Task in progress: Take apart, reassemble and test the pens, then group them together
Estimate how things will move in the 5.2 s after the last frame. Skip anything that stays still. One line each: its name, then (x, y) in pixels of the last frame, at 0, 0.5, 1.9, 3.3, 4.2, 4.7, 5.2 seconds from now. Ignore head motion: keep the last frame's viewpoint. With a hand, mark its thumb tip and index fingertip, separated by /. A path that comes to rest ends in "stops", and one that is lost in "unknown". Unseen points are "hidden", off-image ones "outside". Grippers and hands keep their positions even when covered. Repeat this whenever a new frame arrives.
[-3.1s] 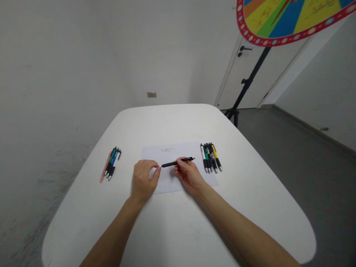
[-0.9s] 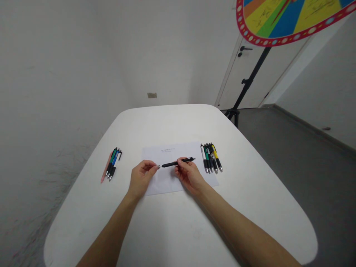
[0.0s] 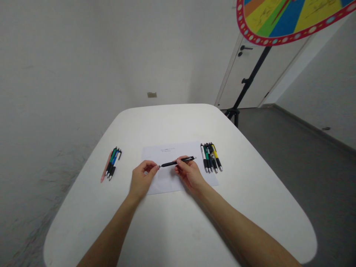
small silver pen tip cone: (159, 167) (160, 167) (159, 169) hidden hidden hidden (136, 187)
left hand: (158, 167)/(157, 167) (158, 167)/(157, 168) (160, 169)/(162, 169) (152, 164)/(152, 165) (144, 187)/(143, 181) (139, 194)/(137, 186) (136, 193)/(138, 190)

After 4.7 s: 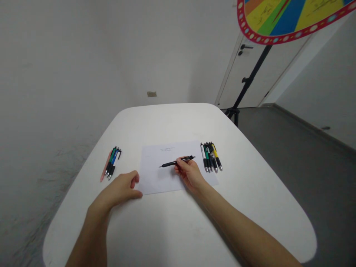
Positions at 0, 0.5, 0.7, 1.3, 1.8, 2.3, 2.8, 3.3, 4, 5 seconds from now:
small silver pen tip cone: hidden (136, 186) (141, 180) (158, 162) (159, 162) (162, 164) (162, 166) (161, 166) hidden hidden
left hand: (138, 193)/(137, 186) (136, 192)/(137, 189) (134, 188)/(135, 190) (157, 164)/(159, 164) (157, 162)/(158, 160) (161, 164)/(161, 165) (159, 167)/(163, 172) (159, 164)/(161, 169) (160, 164)/(162, 172) (163, 167)/(164, 166)

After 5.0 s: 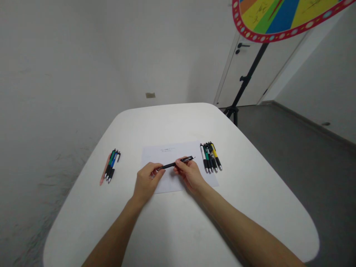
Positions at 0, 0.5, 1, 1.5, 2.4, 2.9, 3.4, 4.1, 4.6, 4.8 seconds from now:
black click pen: (177, 163) (177, 163) (177, 163) (190, 161) (196, 162) (193, 165) (186, 158) (165, 152) stops
left hand: (163, 169)/(163, 168) (162, 168)/(162, 173) (163, 169)/(164, 174) (170, 179)/(169, 176) (164, 175)/(165, 175) (163, 176)/(164, 174) (158, 182)/(157, 167) (159, 182)/(157, 167) unknown
right hand: (175, 159)/(177, 162) (175, 160)/(177, 162) (175, 160)/(177, 161) (193, 150)/(193, 155) (212, 145)/(204, 164) (197, 145)/(195, 158) (198, 146)/(183, 157) (154, 154)/(157, 155) (155, 157)/(155, 158) (155, 157)/(155, 158)

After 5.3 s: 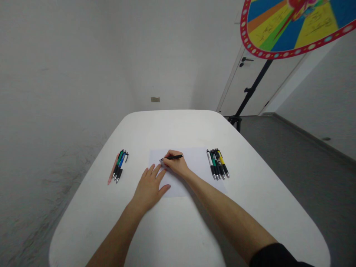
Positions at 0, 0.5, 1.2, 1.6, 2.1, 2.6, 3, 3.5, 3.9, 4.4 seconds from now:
black click pen: (173, 157) (175, 158) (175, 157) (175, 157) (181, 154) (198, 160) (212, 166) (223, 164) (215, 157) (212, 160)
right hand: (165, 160)/(165, 161) (165, 160)/(165, 161) (165, 160)/(165, 162) (165, 160)/(165, 161) (168, 155)/(170, 155) (189, 145)/(183, 154) (227, 150)/(212, 165) (220, 150)/(207, 161) (197, 161)/(197, 154) (206, 164)/(201, 162)

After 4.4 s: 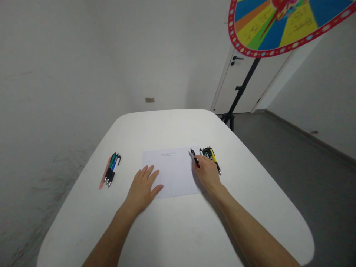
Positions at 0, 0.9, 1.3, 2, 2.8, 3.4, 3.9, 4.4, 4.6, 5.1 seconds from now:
white pen with black grip: (115, 171) (115, 171) (117, 166) (140, 165) (175, 173) (179, 175) stops
left hand: (161, 184)/(159, 172) (151, 177)/(151, 170) (115, 169)/(110, 170) (137, 167)/(137, 170) (157, 177)/(158, 177) (161, 180)/(161, 180) (162, 181)/(162, 185) (163, 182)/(162, 179) stops
right hand: (198, 163)/(193, 161) (199, 162)/(196, 162) (190, 164)/(190, 162) (180, 170)/(179, 166) (178, 169)/(182, 171) (171, 176)/(173, 177) stops

